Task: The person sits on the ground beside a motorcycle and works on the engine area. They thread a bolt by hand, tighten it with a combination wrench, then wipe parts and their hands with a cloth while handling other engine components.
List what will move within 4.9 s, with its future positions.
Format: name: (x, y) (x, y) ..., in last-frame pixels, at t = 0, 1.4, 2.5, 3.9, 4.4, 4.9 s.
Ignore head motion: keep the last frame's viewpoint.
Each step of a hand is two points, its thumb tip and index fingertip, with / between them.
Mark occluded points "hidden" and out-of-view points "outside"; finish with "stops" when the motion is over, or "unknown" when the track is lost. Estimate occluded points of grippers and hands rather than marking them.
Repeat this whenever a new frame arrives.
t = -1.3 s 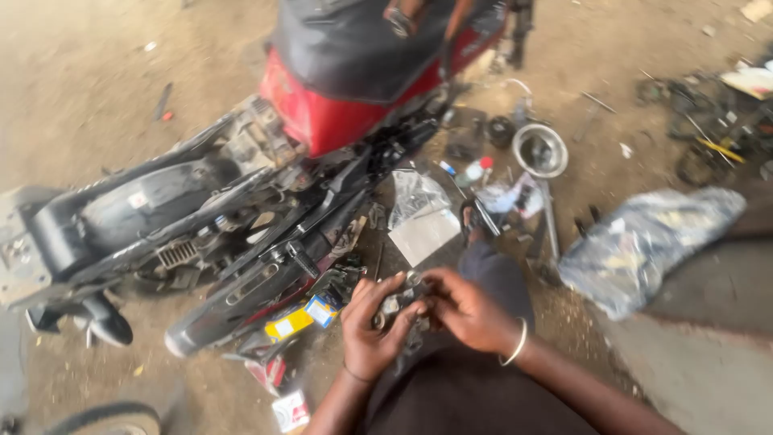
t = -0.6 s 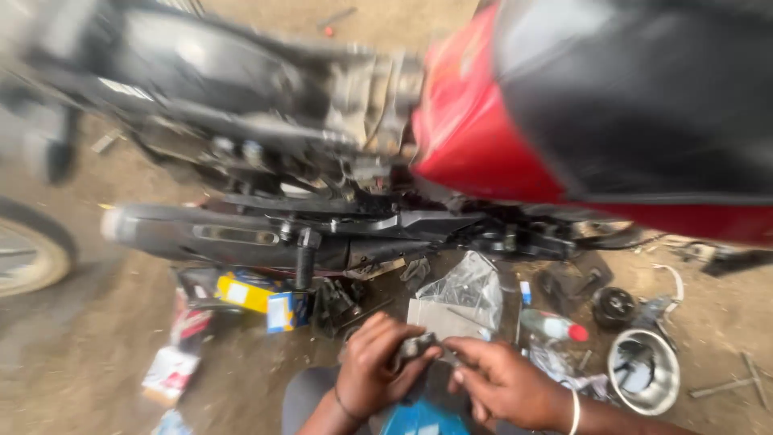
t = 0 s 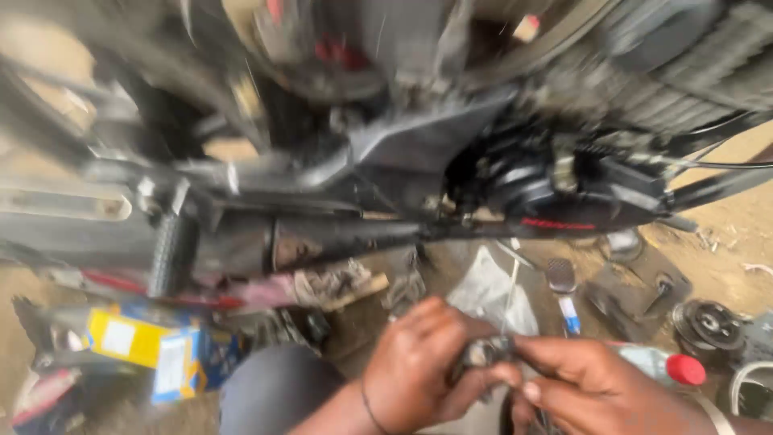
black kick-start lever: (489, 353) (479, 299) (462, 249) (457, 250) (459, 244) (453, 247)
silver ring wrench: hidden (627, 371) (512, 258) (490, 253) (497, 239) (505, 246)
grey cloth rag: hidden hidden (452, 307) (443, 306) (437, 306) (434, 312)
small steel bolt: hidden (497, 301) (473, 246) (470, 244) (475, 240) (468, 246)
left hand: (505, 375)/(490, 333) (496, 329)/(476, 287) (479, 258)/(462, 242) (473, 262)/(457, 246) (474, 256)/(452, 242) (469, 259)/(448, 245)
right hand: (523, 385)/(497, 362) (507, 312)/(503, 327) (474, 263)/(468, 237) (463, 273)/(461, 245) (466, 266)/(470, 260) (471, 272)/(465, 257)

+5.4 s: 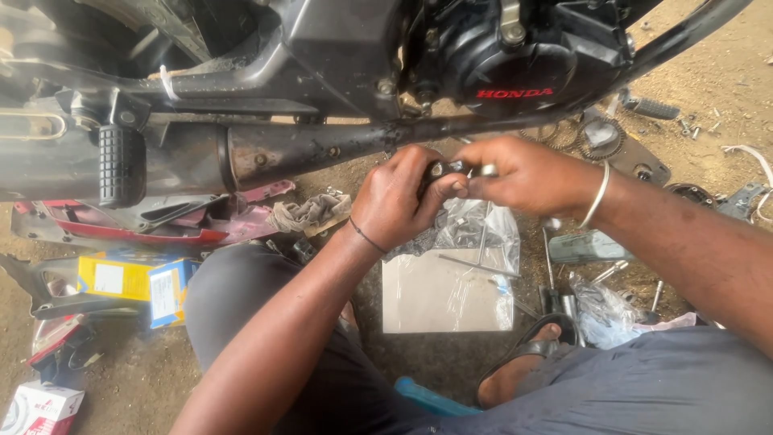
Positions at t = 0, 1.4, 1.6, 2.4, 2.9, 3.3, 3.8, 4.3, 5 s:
black kick-start lever: (438, 170) (443, 155) (440, 152) (442, 153) (440, 152) (441, 152) (449, 118) (436, 81) (437, 81)
silver ring wrench: (488, 172) (499, 153) (495, 151) (506, 159) (497, 163) (502, 152) (506, 162) (510, 171) (512, 174)
grey cloth rag: (423, 238) (417, 239) (420, 232) (420, 233) (419, 234) (421, 234) (416, 207) (420, 166) (417, 166)
small steel bolt: (455, 166) (461, 150) (458, 146) (461, 149) (461, 149) (460, 148) hidden hidden hidden
left hand: (462, 182)/(438, 166) (464, 164)/(444, 147) (465, 161)/(442, 152) (461, 164)/(441, 151) (465, 165)/(443, 153) (466, 164)/(443, 152) (477, 123)/(452, 119) (469, 70)/(436, 86) (473, 77)/(447, 88)
right hand: (454, 194)/(450, 191) (460, 177)/(460, 177) (454, 173)/(461, 156) (465, 181)/(457, 180) (461, 182)/(463, 160) (458, 179)/(466, 164) (453, 150)/(462, 143) (459, 96)/(450, 99) (455, 114)/(443, 114)

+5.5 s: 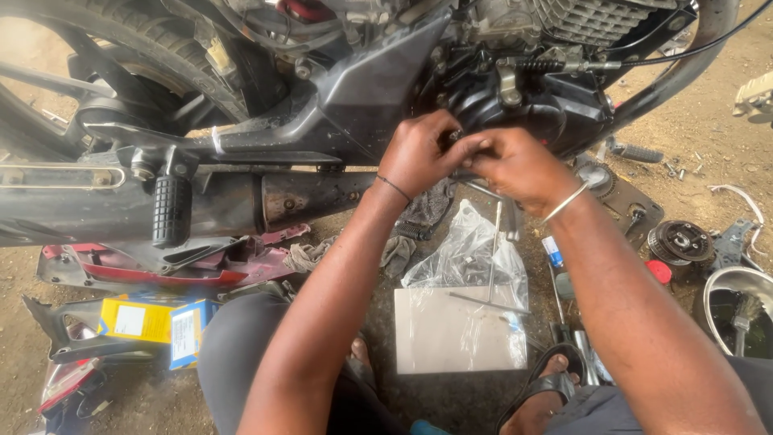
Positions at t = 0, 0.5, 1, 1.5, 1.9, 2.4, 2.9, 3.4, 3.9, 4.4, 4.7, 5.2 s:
black kick-start lever: (452, 137) (443, 139) (439, 140) (432, 135) (429, 132) (433, 131) (441, 136) (429, 213) (442, 207) (497, 134) (533, 143) (521, 95)
silver ring wrench: (508, 211) (505, 215) (508, 215) (502, 193) (501, 191) (517, 196) (511, 209) (492, 246) (465, 285) stops
grey cloth rag: (426, 208) (422, 209) (419, 214) (420, 208) (415, 208) (416, 208) (425, 206) (409, 204) (412, 203) (428, 179) (471, 235) (455, 228)
left hand: (483, 143)/(454, 137) (473, 142)/(447, 139) (466, 143)/(444, 141) (463, 133)/(440, 133) (456, 133)/(434, 130) (456, 131)/(436, 128) (466, 136)/(445, 136) (449, 126)/(427, 130) (452, 119)/(424, 124) (346, 113)/(386, 132) (424, 174)/(445, 194) (459, 161)/(454, 166)
right hand: (463, 167)/(452, 160) (461, 169)/(450, 158) (457, 171)/(450, 164) (449, 165)/(446, 158) (456, 163)/(446, 161) (461, 159)/(451, 154) (463, 164)/(457, 157) (460, 200)/(462, 199) (457, 230)/(446, 226) (535, 115)/(534, 125) (541, 113)/(556, 103) (524, 38)/(539, 28)

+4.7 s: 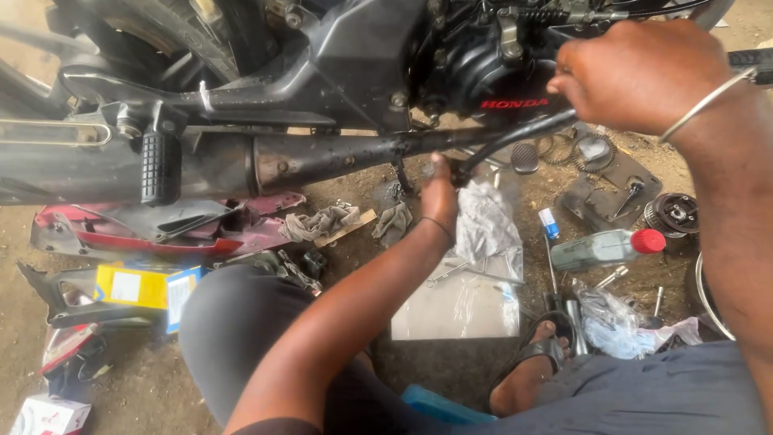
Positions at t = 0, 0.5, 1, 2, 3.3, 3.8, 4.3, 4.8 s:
black kick-start lever: (550, 123) (540, 71) (541, 70) (530, 75) (578, 52) (564, 47) (564, 54) (568, 58)
grey cloth rag: (481, 220) (465, 212) (456, 205) (443, 208) (444, 197) (449, 196) (444, 199) (466, 200)
left hand: (434, 157)/(455, 178) (471, 142)/(465, 149) (439, 139)/(454, 147) (446, 141)/(443, 151) (450, 146)/(448, 149) (453, 145)/(447, 152) (446, 144)/(438, 147) (454, 145)/(424, 137)
right hand: (561, 89)/(577, 79) (547, 7)/outside (551, 3)/(576, 4) outside/(557, 6) outside outside unknown

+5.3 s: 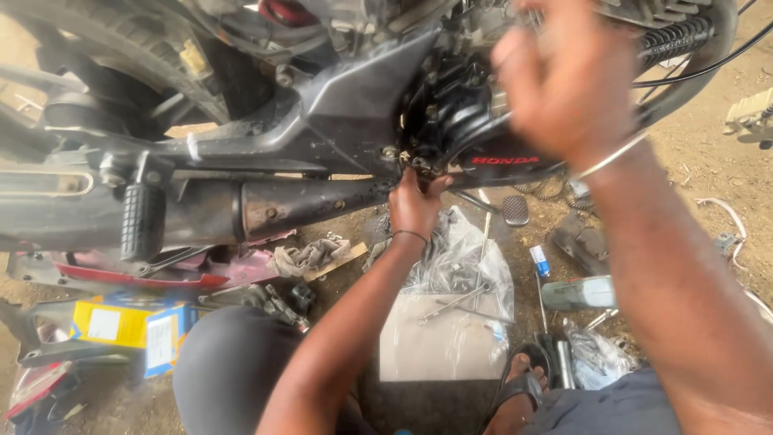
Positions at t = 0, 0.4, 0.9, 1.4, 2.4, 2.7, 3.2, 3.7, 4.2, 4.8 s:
black kick-start lever: (498, 123) (561, 108) (562, 117) (558, 109) (554, 105) (557, 104) (550, 97) (556, 98) (546, 97) (546, 97)
grey cloth rag: (440, 236) (443, 244) (440, 252) (442, 257) (433, 250) (434, 248) (430, 236) (437, 231) (449, 229) (355, 212)
left hand: (446, 178)/(427, 184) (452, 186)/(424, 179) (453, 191)/(425, 182) (447, 190)/(414, 171) (415, 190)/(408, 177) (414, 188)/(409, 177) (404, 186)/(402, 181) (398, 186)/(406, 182) (402, 173)/(416, 162) (327, 127)/(365, 106)
right hand: (529, 44)/(528, 35) (433, 167)/(429, 153) (435, 185)/(419, 167) (430, 184)/(421, 159) (434, 177)/(430, 162) (432, 180)/(431, 157) (430, 174)/(428, 153) (436, 180)/(445, 166) (467, 148)/(432, 105) (492, 244)/(388, 138)

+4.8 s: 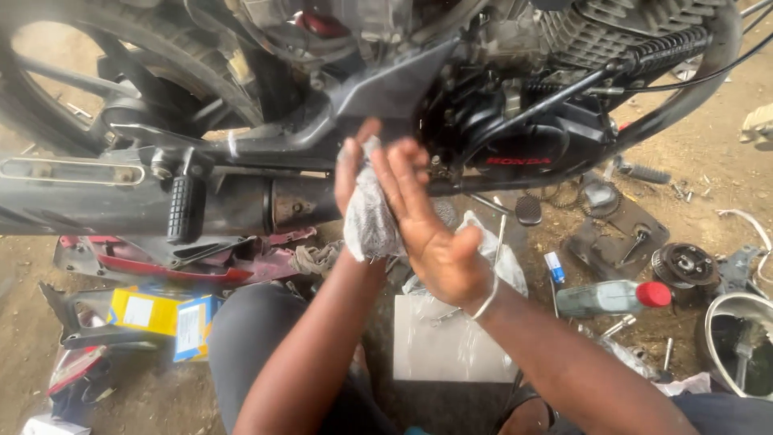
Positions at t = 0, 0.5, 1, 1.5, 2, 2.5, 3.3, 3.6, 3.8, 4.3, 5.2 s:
silver ring wrench: (462, 314) (462, 314) (462, 314) (432, 314) (471, 177) (459, 196) (440, 221) (470, 203) (486, 176) (442, 212) (490, 169)
grey cloth rag: (371, 211) (402, 162) (353, 144) (243, 145) (344, 200) (431, 191) hidden hidden hidden hidden hidden
left hand: (346, 137)/(379, 119) (387, 146)/(409, 140) (300, 119)/(296, 105) (225, 147)/(206, 123) (414, 197)/(395, 199) (433, 178)/(430, 164) (432, 170)/(423, 174) (431, 171)/(422, 170) (433, 174)/(423, 172) (434, 172)/(429, 169) (433, 167)/(426, 175)
right hand: (493, 230)/(400, 144) (507, 244)/(435, 119) (440, 290)/(437, 284) (460, 317)/(447, 309) (522, 213)/(488, 189) (484, 240)/(462, 207) (465, 273)/(448, 261) (493, 261)/(496, 247) (520, 203)/(521, 213) (437, 270)/(429, 246) (528, 167)/(530, 179)

